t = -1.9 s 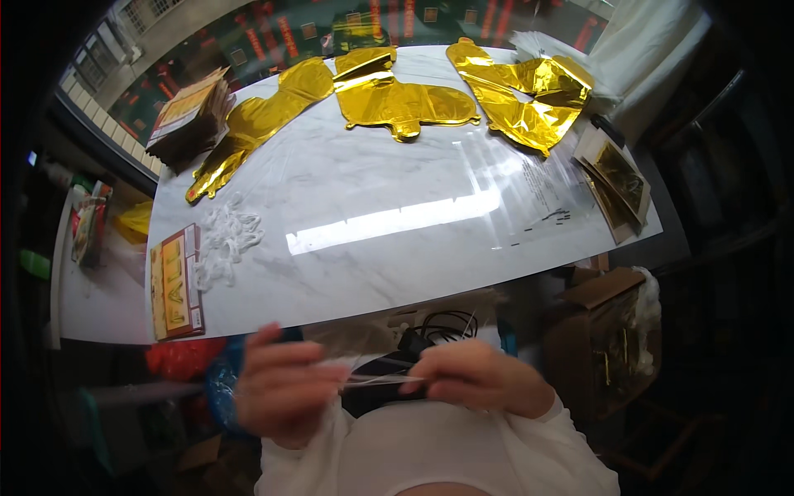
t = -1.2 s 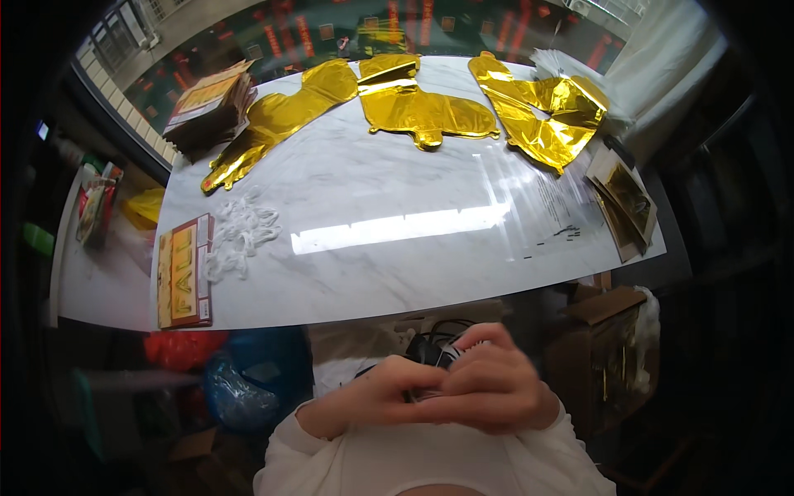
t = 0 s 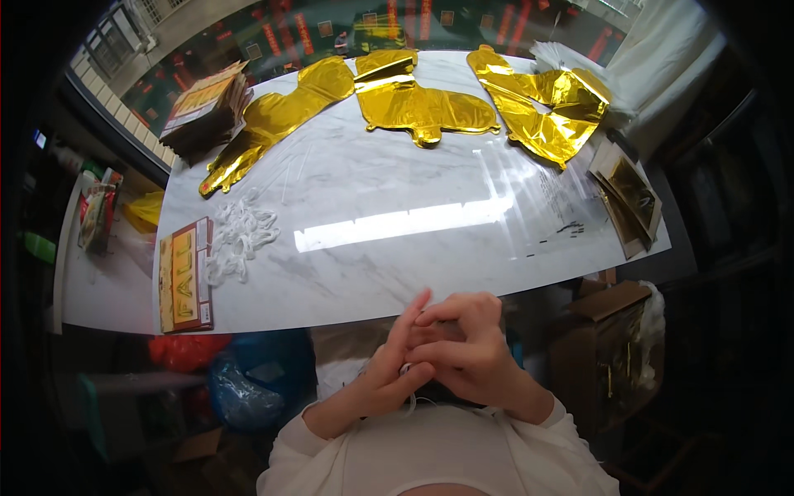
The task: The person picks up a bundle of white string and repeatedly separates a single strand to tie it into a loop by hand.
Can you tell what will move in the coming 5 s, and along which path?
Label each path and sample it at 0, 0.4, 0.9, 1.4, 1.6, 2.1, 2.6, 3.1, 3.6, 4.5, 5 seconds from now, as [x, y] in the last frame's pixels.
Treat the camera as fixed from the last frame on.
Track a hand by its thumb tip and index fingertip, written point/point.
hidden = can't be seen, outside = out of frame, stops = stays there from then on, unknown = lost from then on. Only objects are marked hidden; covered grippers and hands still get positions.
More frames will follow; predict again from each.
white string strand: [408, 376] [419, 352] hidden hidden hidden hidden hidden hidden hidden hidden hidden
left hand: [427, 363]/[429, 308] [407, 339]/[427, 347] [264, 293]/[283, 316] [263, 249]/[262, 246] [258, 263]/[254, 250] [387, 337]/[382, 329] [384, 323]/[381, 313] [380, 328]/[378, 315] [380, 330]/[378, 319] [372, 334]/[374, 325] [378, 336]/[373, 328]
right hand: [427, 361]/[419, 356] [432, 353]/[434, 348] [430, 354]/[425, 341] [486, 322]/[483, 316] [485, 319]/[480, 310] [474, 317]/[467, 304] [479, 319]/[472, 309] [478, 320]/[471, 309] [479, 323]/[471, 311] [385, 330]/[388, 298] [391, 322]/[389, 300]

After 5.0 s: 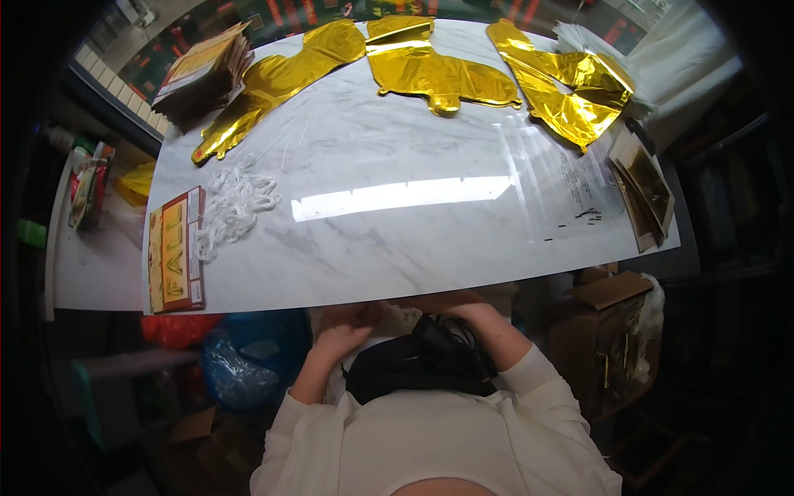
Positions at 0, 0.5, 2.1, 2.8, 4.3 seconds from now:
white string strand: hidden [402, 326] [400, 316] [381, 329] [411, 327]
left hand: [379, 314]/[373, 305] [361, 323]/[357, 308] [272, 315]/[239, 277] [318, 307]/[345, 339] [402, 310]/[422, 322]
right hand: [393, 300]/[392, 276] [441, 333]/[442, 328] [524, 330]/[524, 330] [447, 343]/[446, 333] [414, 350]/[415, 349]

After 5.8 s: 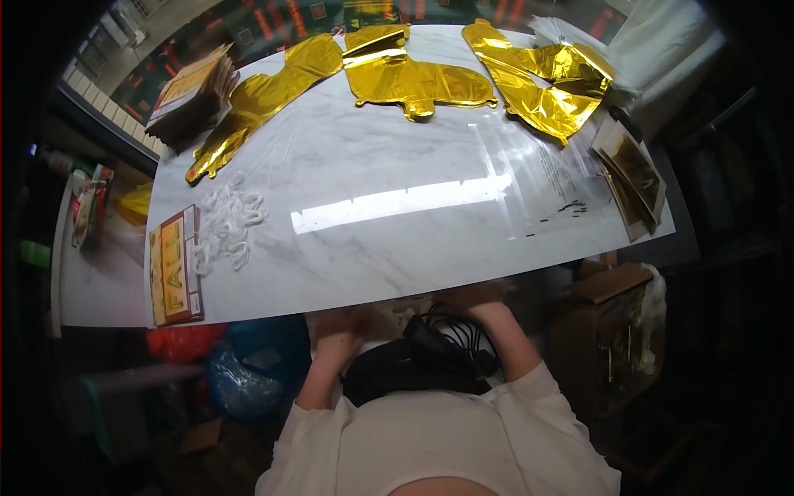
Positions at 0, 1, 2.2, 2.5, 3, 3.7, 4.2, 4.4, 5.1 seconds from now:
white string strand: hidden hidden [349, 342] [387, 309] [415, 350] [424, 337] [429, 329] [431, 326] [391, 328]
left hand: [368, 324]/[365, 316] [364, 333]/[364, 316] [302, 321]/[299, 325] [265, 308]/[256, 290] [380, 353]/[387, 355] [339, 353]/[360, 358] [415, 337]/[445, 325] [404, 325]/[425, 334] [344, 281]/[358, 283]
right hand: [432, 298]/[435, 279] [428, 324]/[431, 315] [433, 376]/[420, 370] [500, 313]/[493, 311] [448, 356]/[445, 351] [404, 372]/[398, 328] [434, 338]/[432, 332] [442, 328]/[444, 322] [399, 342]/[401, 329]

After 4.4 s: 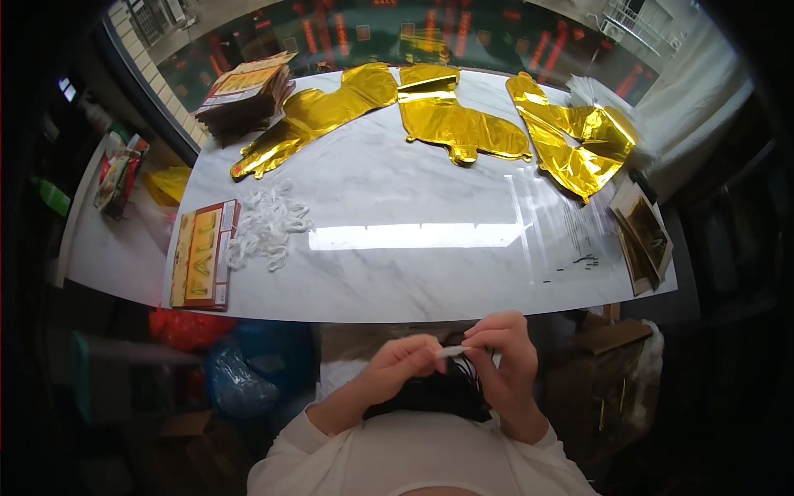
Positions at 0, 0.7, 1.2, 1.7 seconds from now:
white string strand: [452, 352] [414, 350] [438, 359] [421, 366]
left hand: [427, 348]/[443, 359] [379, 301]/[391, 305] [432, 347]/[451, 339] [416, 367]/[429, 356]
right hand: [461, 355]/[466, 349] [419, 363]/[423, 352] [442, 349]/[453, 338] [418, 381]/[420, 373]

